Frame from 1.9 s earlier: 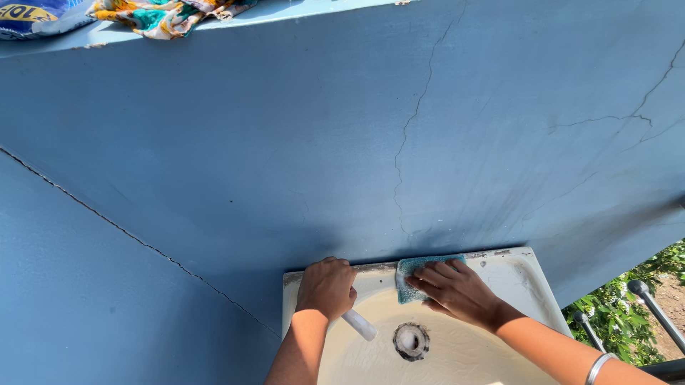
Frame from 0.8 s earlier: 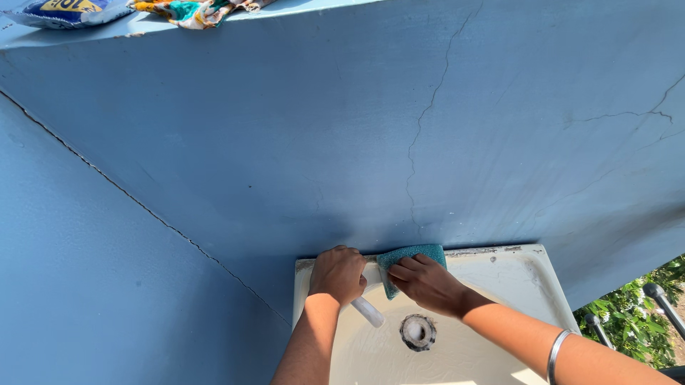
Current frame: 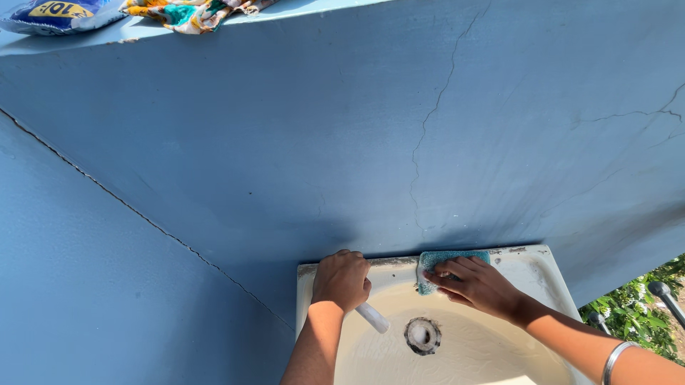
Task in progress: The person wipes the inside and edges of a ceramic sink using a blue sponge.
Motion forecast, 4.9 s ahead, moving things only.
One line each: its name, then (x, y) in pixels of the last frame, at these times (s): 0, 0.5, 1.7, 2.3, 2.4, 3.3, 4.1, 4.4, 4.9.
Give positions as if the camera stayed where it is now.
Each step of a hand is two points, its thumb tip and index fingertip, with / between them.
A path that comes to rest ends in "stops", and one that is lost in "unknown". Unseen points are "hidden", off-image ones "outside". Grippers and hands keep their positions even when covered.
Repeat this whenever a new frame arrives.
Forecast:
blue sponge: (447, 267) (423, 272) (557, 343) outside outside (529, 380) (500, 290) (472, 281) (454, 266)
right hand: (441, 297)/(423, 278) (421, 300)/(401, 282) (562, 373)/(538, 338) outside outside outside/(508, 383) (506, 313)/(504, 276) (480, 307)/(474, 269) (454, 290)/(455, 255)

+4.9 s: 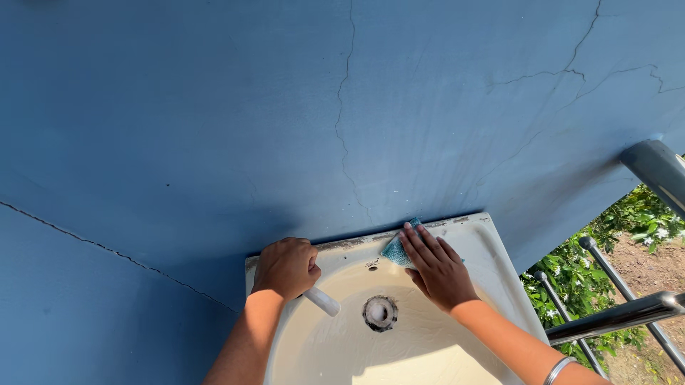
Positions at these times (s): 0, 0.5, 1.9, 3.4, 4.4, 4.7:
blue sponge: (402, 246) (439, 245) (431, 252) (463, 261) (485, 281) (461, 275)
right hand: (405, 269)/(403, 235) (431, 264)/(445, 227) (427, 281)/(430, 239) (458, 289)/(463, 256) (492, 318)/(476, 275) (470, 306)/(443, 280)

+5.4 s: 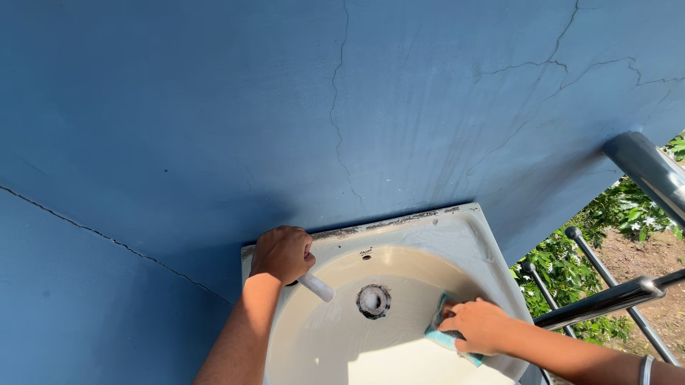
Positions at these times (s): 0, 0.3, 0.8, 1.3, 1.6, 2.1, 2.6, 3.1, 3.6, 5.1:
blue sponge: (452, 328) (432, 289) (437, 297) (422, 297) (448, 315) (422, 335) (355, 363) (338, 350) (369, 355) (318, 382)
right hand: (463, 349)/(444, 336) (442, 314)/(418, 293) (441, 326)/(425, 294) (428, 320)/(414, 290) (454, 342)/(446, 312) (434, 362)/(417, 341) outside/(348, 372) (349, 371)/(329, 354) (385, 383)/(364, 364) outside/(305, 373)

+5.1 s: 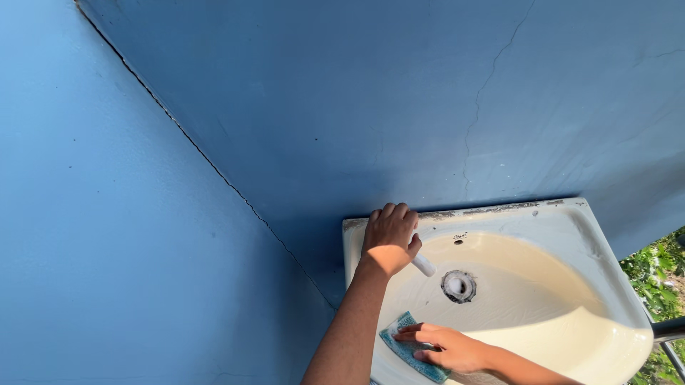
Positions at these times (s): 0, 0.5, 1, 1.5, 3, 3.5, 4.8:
blue sponge: (411, 346) (398, 350) (475, 357) (492, 360) (507, 361) (516, 332) (454, 343)
left hand: (414, 237)/(412, 228) (402, 289)/(404, 247) (383, 347)/(387, 321) (379, 345)/(387, 312) (425, 282)/(416, 246) (450, 206)/(434, 213) (422, 212)/(413, 217)
right hand: (417, 355)/(397, 338) (392, 342)/(392, 328) (470, 369)/(468, 350) (489, 365)/(487, 347) (509, 373)/(503, 363) (525, 347)/(512, 325) (476, 359)/(452, 347)

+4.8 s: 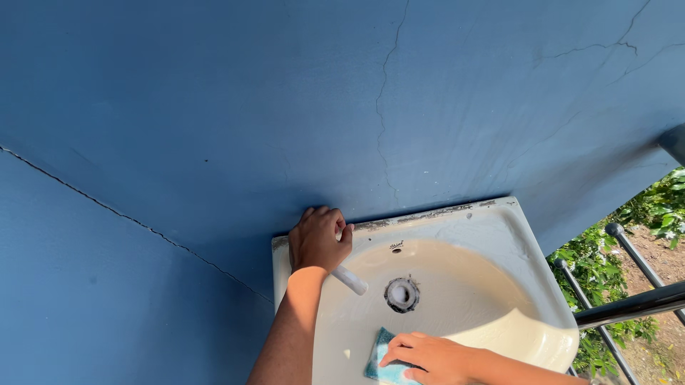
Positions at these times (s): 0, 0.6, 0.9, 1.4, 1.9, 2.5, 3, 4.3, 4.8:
blue sponge: (392, 360) (400, 359) (404, 298) (421, 289) (366, 367) (399, 361) (361, 356) (400, 299) (437, 299)
right hand: (413, 375)/(390, 364) (425, 373)/(399, 364) (408, 315)/(396, 291) (424, 308)/(415, 284) outside/(359, 379) (418, 380)/(394, 370) (380, 367)/(363, 355) (404, 321)/(398, 304) (424, 332)/(420, 294)

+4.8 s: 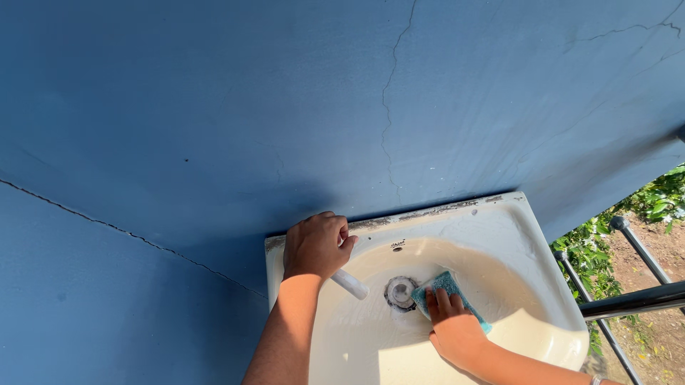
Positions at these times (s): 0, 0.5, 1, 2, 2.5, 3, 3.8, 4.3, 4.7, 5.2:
blue sponge: (444, 298) (392, 358) (345, 340) (342, 291) (354, 294) (361, 299) (355, 309) (390, 330) (362, 296) (379, 304)
left hand: (355, 240)/(340, 243) (355, 235)/(340, 242) (354, 236)/(341, 243) (339, 220)/(347, 224) (340, 221)/(346, 221) (343, 221)/(348, 224) (342, 225)/(346, 228) stops
right hand: (431, 333)/(426, 294) (412, 380)/(387, 366) (359, 364)/(342, 343) (338, 300)/(345, 265) (351, 294)/(364, 270) (339, 283)/(350, 290) (341, 289)/(356, 279) (386, 295)/(372, 301) (358, 313)/(349, 285) (379, 329)/(364, 304)

